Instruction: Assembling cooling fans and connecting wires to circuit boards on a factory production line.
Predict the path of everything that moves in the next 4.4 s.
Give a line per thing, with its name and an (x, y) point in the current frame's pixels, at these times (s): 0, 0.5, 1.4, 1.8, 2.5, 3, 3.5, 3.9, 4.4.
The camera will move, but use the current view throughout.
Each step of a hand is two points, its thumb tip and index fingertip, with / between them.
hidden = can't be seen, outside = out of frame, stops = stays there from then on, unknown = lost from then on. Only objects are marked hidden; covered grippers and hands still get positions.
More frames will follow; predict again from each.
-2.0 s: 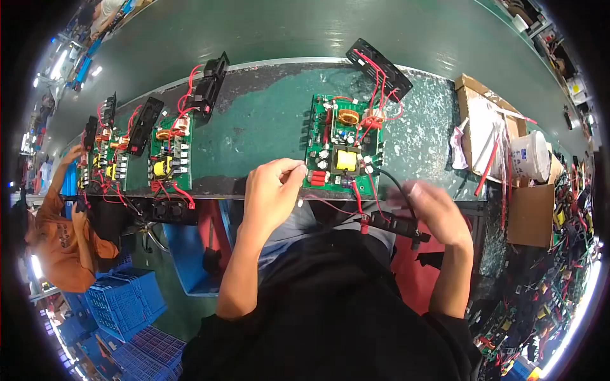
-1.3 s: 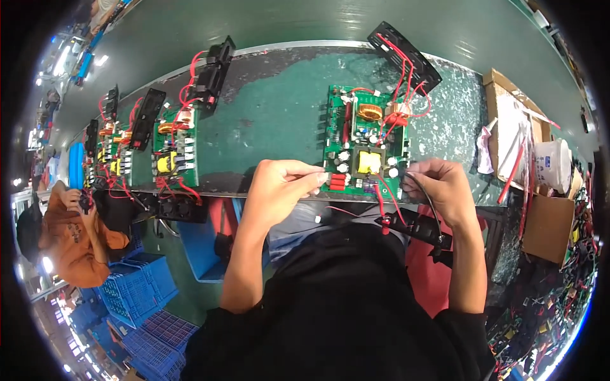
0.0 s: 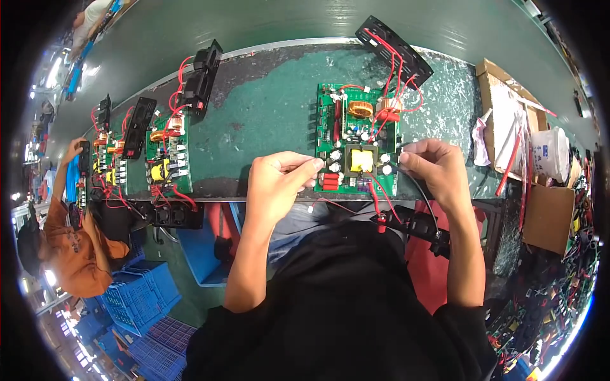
red-handled brush: (511, 162) (511, 162) (511, 162) (511, 162) (511, 162) (514, 157) (543, 169) (559, 169) (516, 199)
left hand: (321, 162)/(319, 162) (318, 140)/(317, 143) (318, 141)/(317, 145) (317, 142)/(316, 144) (424, 230)/(436, 195) (422, 248)/(424, 220) (415, 259)/(418, 227) (417, 261)/(419, 229) (392, 267)/(374, 230)
right hand: (404, 155)/(406, 155) (406, 145)/(404, 143) (402, 145)/(403, 142) (399, 159)/(402, 146) (487, 173)/(499, 173) (504, 180)/(508, 188) (556, 184)/(555, 183) (558, 164)/(556, 159) (523, 209)/(522, 204)

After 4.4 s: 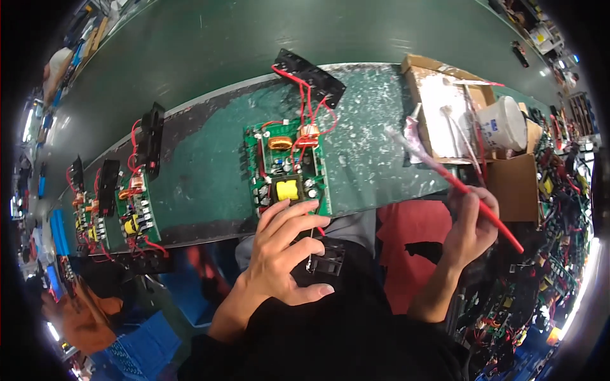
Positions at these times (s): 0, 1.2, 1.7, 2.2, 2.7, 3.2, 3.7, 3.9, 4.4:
red-handled brush: (459, 186) (398, 193) (401, 200) (405, 202) (401, 207) (406, 213) (402, 214) (481, 199) (400, 170)
left hand: (338, 281)/(315, 251) (327, 293)/(312, 251) (327, 291)/(310, 254) (328, 292)/(310, 254) (327, 292)/(309, 254) (328, 293)/(308, 254) (327, 298)/(308, 252) (335, 290)/(320, 252) (260, 231)/(251, 229)
right hand: (474, 193)/(472, 188) (415, 198)/(414, 194) (415, 206)/(415, 202) (420, 208)/(420, 204) (417, 211)/(415, 206) (423, 216)/(420, 212) (419, 217)/(419, 214) (487, 204)/(488, 196) (453, 177)/(461, 162)

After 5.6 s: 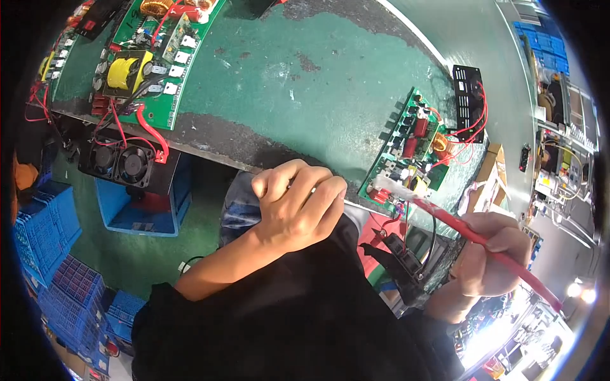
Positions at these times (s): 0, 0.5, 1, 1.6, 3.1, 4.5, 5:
red-handled brush: (472, 233) (477, 222) (478, 215) (479, 211) (483, 229) (471, 230) (471, 230)
left hand: (339, 187)/(343, 183) (340, 188)/(342, 187) (337, 189)/(343, 189) (338, 190)/(344, 190) (337, 190)/(339, 186) (367, 237)/(367, 219) (380, 246)/(385, 235)
right hand: (474, 246)/(494, 238) (491, 239)/(509, 234) (490, 227)/(508, 225) (488, 220)/(507, 219) (482, 239)/(488, 232) (416, 244)/(414, 233) (395, 253)/(402, 250)

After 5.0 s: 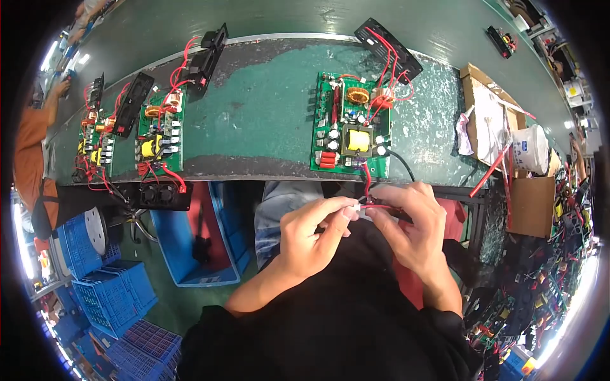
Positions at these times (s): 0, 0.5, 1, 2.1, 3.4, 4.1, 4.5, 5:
left hand: (350, 208)/(353, 198) (349, 203)/(352, 192) (319, 191)/(319, 186) (345, 193)/(346, 188) (344, 204)/(346, 200) (327, 208)/(337, 204) (328, 223)/(327, 209) (331, 219)/(341, 204)
right hand: (375, 213)/(379, 206) (361, 204)/(368, 200) (367, 170)/(361, 165) (368, 175)/(364, 163) (371, 173)/(366, 160) (346, 225)/(336, 203) (349, 220)/(341, 207) (340, 222)/(346, 216)

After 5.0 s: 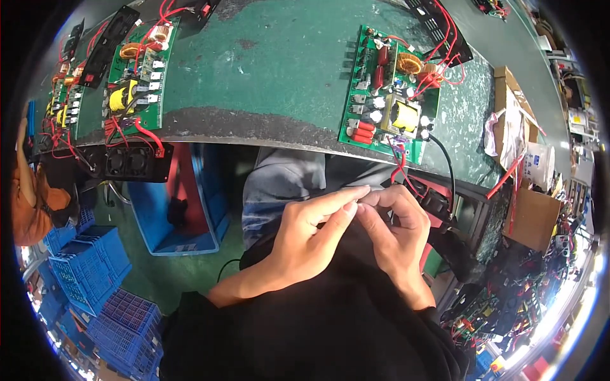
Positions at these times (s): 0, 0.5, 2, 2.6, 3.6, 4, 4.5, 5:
crumpled white glue tube: (491, 134) (491, 134) (485, 140) (448, 195) (448, 176) (427, 180) (433, 181) (434, 181)
left hand: (354, 204)/(364, 186) (323, 163)/(328, 153) (452, 174)/(447, 140) (452, 194)/(445, 172) (379, 169)/(388, 164) (376, 168)/(381, 163) stops
right hand: (361, 207)/(369, 201) (401, 160)/(400, 150) (484, 155)/(495, 142) (466, 217)/(445, 198) (433, 169)/(441, 165) (415, 169)/(427, 170) (416, 168)/(422, 155) (417, 167)/(421, 155)

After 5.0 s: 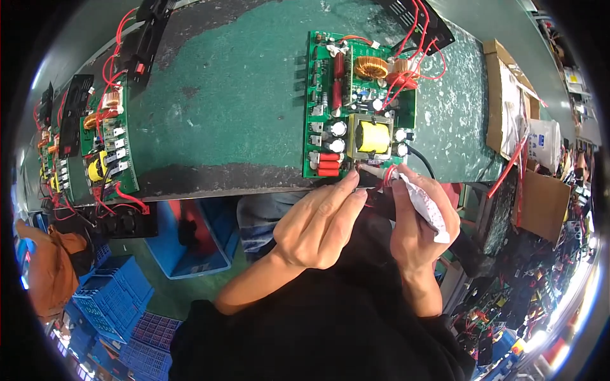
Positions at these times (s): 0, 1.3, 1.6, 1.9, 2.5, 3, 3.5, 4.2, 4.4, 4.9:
green circuit board with wired fan and socket panels: (360, 107) (360, 107) (360, 107) (360, 107) (246, 106) (155, 87) (140, 70) (143, 64) (154, 61) (154, 61)
crumpled white glue tube: (419, 200) (412, 215) (512, 146) (476, 107) stops
green circuit board with wired fan and socket panels: outside outside outside outside outside outside outside outside outside (378, 128)
left hand: (352, 191)/(357, 188) (347, 193)/(350, 187) (343, 197)/(351, 186) (314, 161)/(308, 137) (228, 174)/(209, 163) (205, 190)/(219, 184) (259, 204)/(251, 205) (261, 12)/(225, 10) (309, 20)/(311, 31) (353, 155)/(335, 130)
right hand: (401, 183)/(404, 169) (408, 183)/(417, 171) (502, 140)/(495, 136) (442, 155)/(445, 138) (334, 172)/(311, 123) (187, 146)/(184, 143) outside unknown

